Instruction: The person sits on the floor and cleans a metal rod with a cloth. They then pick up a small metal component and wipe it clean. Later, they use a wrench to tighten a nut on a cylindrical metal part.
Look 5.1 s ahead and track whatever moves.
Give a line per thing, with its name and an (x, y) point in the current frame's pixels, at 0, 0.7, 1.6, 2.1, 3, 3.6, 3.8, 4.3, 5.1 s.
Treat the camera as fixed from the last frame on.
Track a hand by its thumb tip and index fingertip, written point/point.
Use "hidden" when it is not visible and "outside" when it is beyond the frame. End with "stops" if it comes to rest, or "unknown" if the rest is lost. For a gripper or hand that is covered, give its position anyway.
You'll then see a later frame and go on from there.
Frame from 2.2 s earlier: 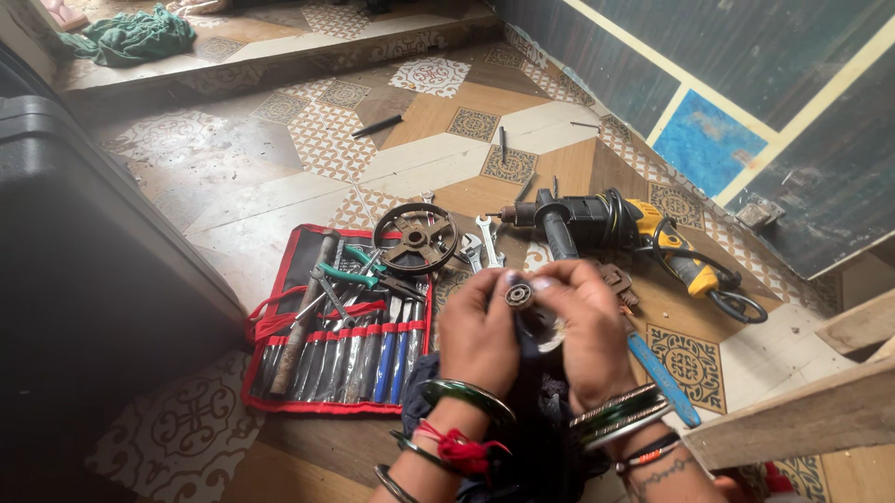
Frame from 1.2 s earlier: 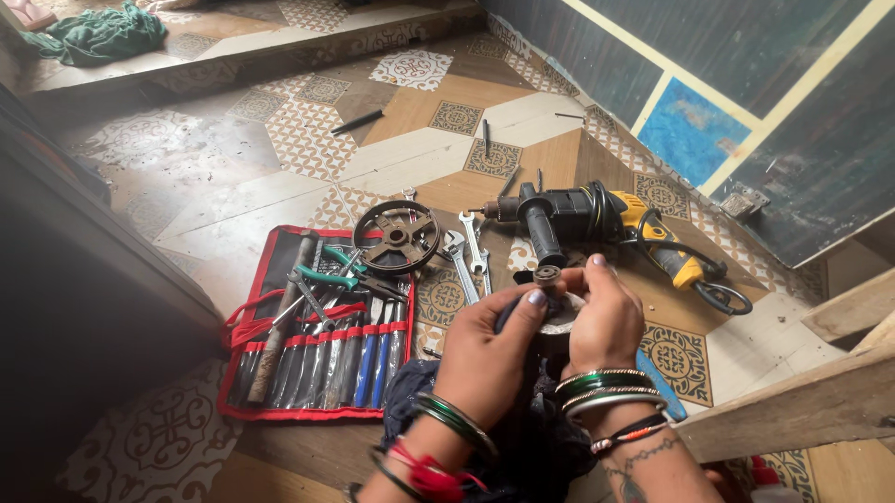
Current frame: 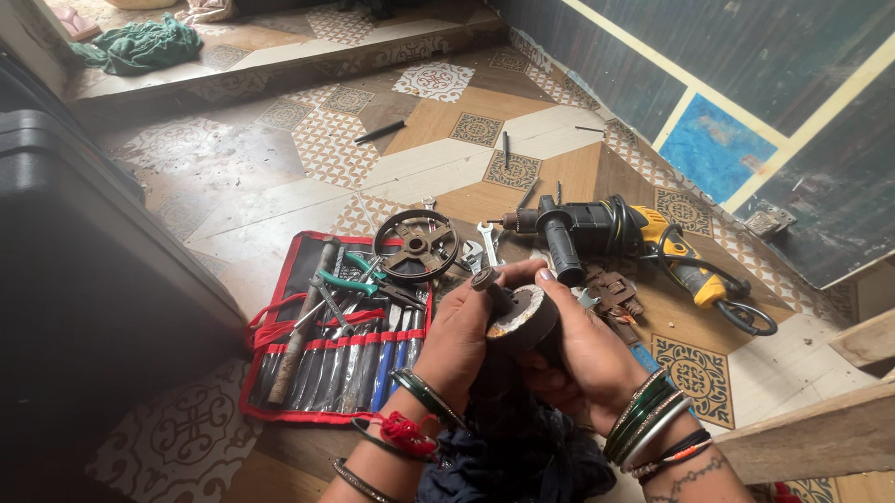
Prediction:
metal rotor with shaft: (519, 317) (521, 308) (525, 296) (553, 293) (537, 329) (577, 320) (581, 327) (541, 295) (559, 314)
dark navy cloth: (510, 440) (508, 412) (491, 416) (500, 424) (532, 424) (547, 414) (533, 401) (535, 405) (529, 419)
left hand: (494, 276)/(534, 275) (468, 278)/(513, 278) (490, 276)/(519, 280) (526, 283)/(531, 295) (499, 300)/(531, 328) (534, 304)/(511, 292) (545, 303)/(528, 280) (536, 310)/(533, 269) (529, 317)/(549, 283)
right hand: (547, 271)/(531, 347) (534, 276)/(498, 324) (565, 274)/(531, 319) (590, 274)/(534, 298) (545, 275)/(516, 299) (599, 296)/(561, 287) (599, 301)/(570, 288) (571, 252)/(544, 280) (586, 256)/(538, 280)

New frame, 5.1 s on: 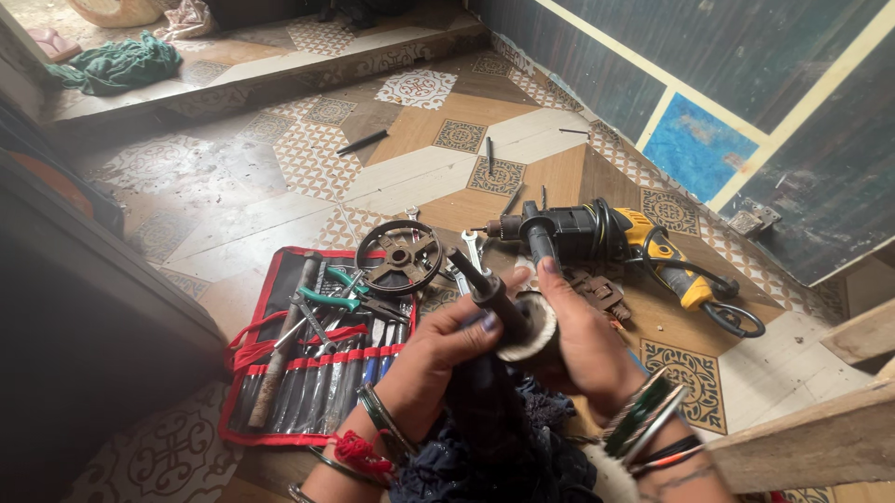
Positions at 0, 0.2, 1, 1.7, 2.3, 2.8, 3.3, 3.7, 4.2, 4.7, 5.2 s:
metal rotor with shaft: (526, 326) (507, 314) (476, 300) (464, 281) (471, 296) (469, 294) (476, 294) (477, 303) (472, 302) (467, 304) (541, 290)
dark navy cloth: (496, 440) (499, 430) (475, 435) (463, 421) (453, 415) (453, 422) (478, 424) (469, 421) (456, 421) (452, 418) (472, 393)
left hand: (493, 331)/(515, 294) (488, 305)/(493, 290) (454, 281)/(467, 271) (438, 278)/(451, 282) (447, 277)/(456, 291) (439, 275)/(453, 291) (444, 273)/(465, 274) (449, 282)/(457, 286) (441, 283)/(446, 298) (442, 275)/(432, 287) (436, 262)/(453, 284)
right hand: (552, 263)/(503, 291) (539, 262)/(517, 311) (508, 259)/(459, 284) (460, 288)/(490, 273) (463, 323)/(499, 270) (442, 322)/(491, 273) (448, 321)/(455, 289) (448, 334)/(490, 275) (449, 332)/(497, 280) (448, 326)/(484, 277) (581, 272)/(522, 275)

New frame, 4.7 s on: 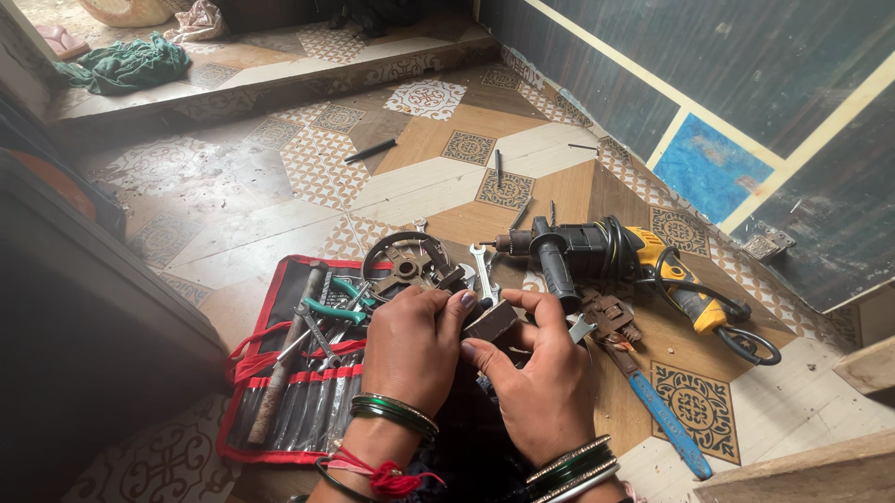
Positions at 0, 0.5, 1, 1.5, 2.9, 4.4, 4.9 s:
metal rotor with shaft: (491, 323) (566, 311) (573, 325) (573, 336) (529, 344) hidden hidden
dark navy cloth: (473, 440) (492, 414) (507, 406) (532, 426) (451, 409) (444, 414) (499, 424)
silver adjustable wrench: hidden hidden hidden (463, 283) (463, 283) (449, 301) (473, 294)
left hand: (467, 292)/(455, 304) (460, 278)/(475, 301) (490, 303)/(479, 276) (539, 336)/(533, 313) (390, 310)/(382, 313) (412, 296)/(423, 303) (507, 309)/(489, 328)
right hand: (471, 344)/(509, 295) (608, 295)/(546, 295) (609, 284)/(540, 303) (607, 295)/(566, 302) (506, 349)/(545, 326) (471, 326)/(484, 331) (511, 353)/(510, 353)

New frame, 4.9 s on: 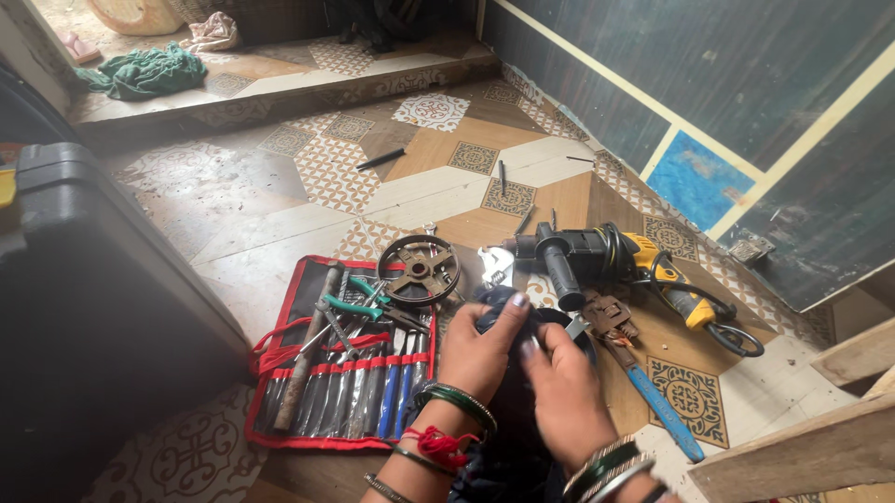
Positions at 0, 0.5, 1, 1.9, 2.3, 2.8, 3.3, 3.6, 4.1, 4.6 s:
dark navy cloth: (510, 412) (528, 424) (540, 443) (511, 424) (490, 416) (493, 431) (500, 423) (485, 427) (474, 425) (498, 432)
silver adjustable wrench: (503, 284) (529, 301) (563, 309) (549, 356) (501, 302) (495, 305) (497, 314) (473, 297) (465, 290) (501, 314)
left hand: (519, 307)/(501, 326) (521, 312)/(513, 341) (558, 336)/(543, 351) (509, 311)/(514, 312) (448, 284)/(464, 325) (464, 292)/(464, 315) (496, 303)/(482, 310) (447, 273)/(452, 313) (418, 271)/(436, 313) (485, 301)/(489, 292)
right hand: (524, 346)/(521, 348) (555, 300)/(535, 317) (586, 297)/(573, 306) (522, 341)/(513, 327) (499, 339)/(501, 367) (491, 336)/(500, 350) (498, 338)/(507, 355) (479, 338)/(488, 357) (482, 333)/(483, 356) (502, 335)/(509, 348)

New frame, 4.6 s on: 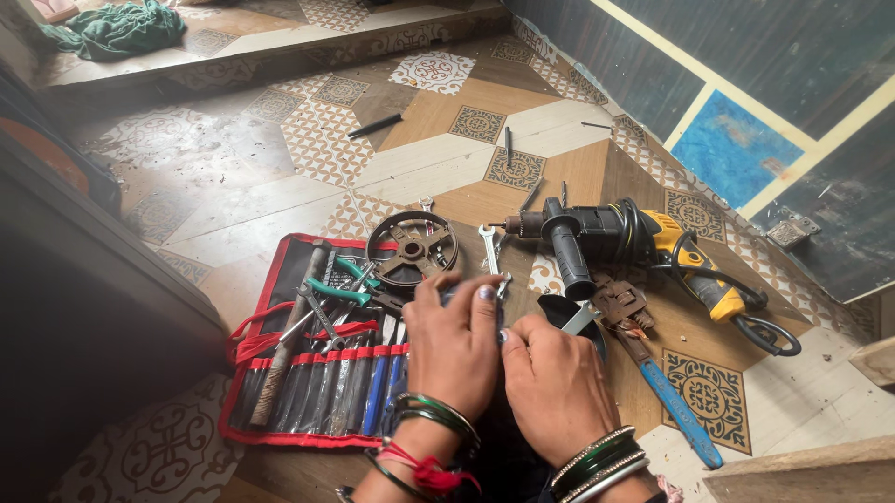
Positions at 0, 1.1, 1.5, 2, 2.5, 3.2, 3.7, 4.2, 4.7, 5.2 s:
dark navy cloth: (496, 447) (461, 431) (478, 440) (481, 436) (484, 438) (481, 420) (519, 433) (556, 440) (565, 438) (507, 431)
silver adjustable wrench: (498, 333) (483, 333) (502, 331) (495, 333) (491, 334) (480, 308) (474, 338) (570, 320) (592, 303) (497, 319)
left hand: (484, 291)/(490, 278) (419, 262)/(454, 292) (470, 276)/(464, 294) (455, 267)/(444, 284) (441, 270)/(443, 299) (387, 278)/(422, 290) (490, 288)/(500, 313) (573, 338)/(564, 357) (560, 318)/(545, 323) (435, 269)/(447, 303)
right hand: (504, 330)/(513, 344) (484, 339)/(491, 336) (494, 328)/(503, 331) (489, 337)/(498, 337) (494, 341)/(504, 344) (507, 319)/(520, 330) (528, 324)/(533, 346) (565, 287)/(549, 301) (635, 258)/(616, 269) (534, 324)/(539, 333)

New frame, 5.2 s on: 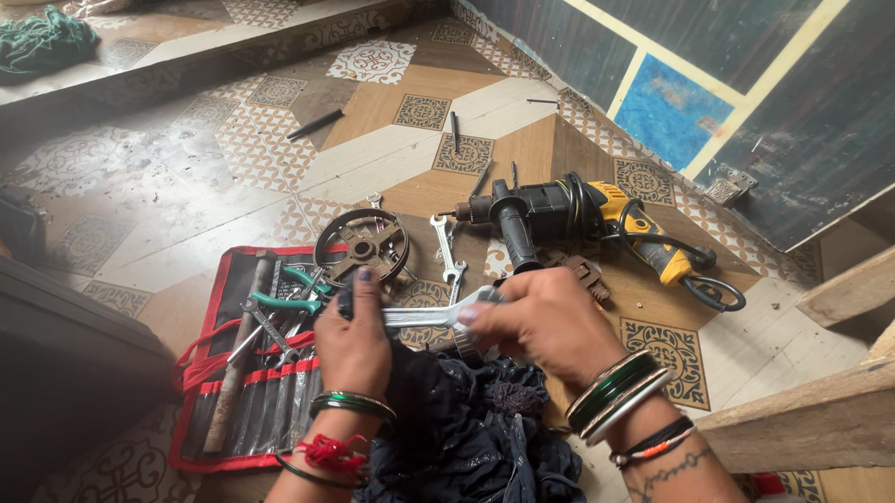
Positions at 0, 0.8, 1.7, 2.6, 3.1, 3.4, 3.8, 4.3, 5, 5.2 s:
dark navy cloth: (461, 426) (461, 427) (487, 436) (450, 461) (432, 460) (448, 460) (439, 475) outside outside outside
silver adjustable wrench: (431, 316) (427, 326) (474, 302) (428, 334) (401, 354) (403, 351) (405, 346) (422, 384) (478, 434) (487, 433)
left hand: (368, 270)/(388, 303) (361, 277)/(375, 321) (413, 292)/(421, 338) (437, 297)/(430, 326) (338, 275)/(383, 313) (406, 288)/(411, 315) (332, 274)/(365, 293) (376, 281)/(392, 327) (393, 346)/(397, 336) (451, 395)/(438, 373)
right hand: (468, 315)/(476, 324) (454, 334)/(480, 344) (480, 284)/(491, 292) (456, 368)/(467, 366) (412, 366)/(441, 371) (432, 375)/(462, 383) (418, 371)/(450, 375) (433, 411)/(451, 407) (504, 474)/(503, 458) (499, 474)/(506, 456)

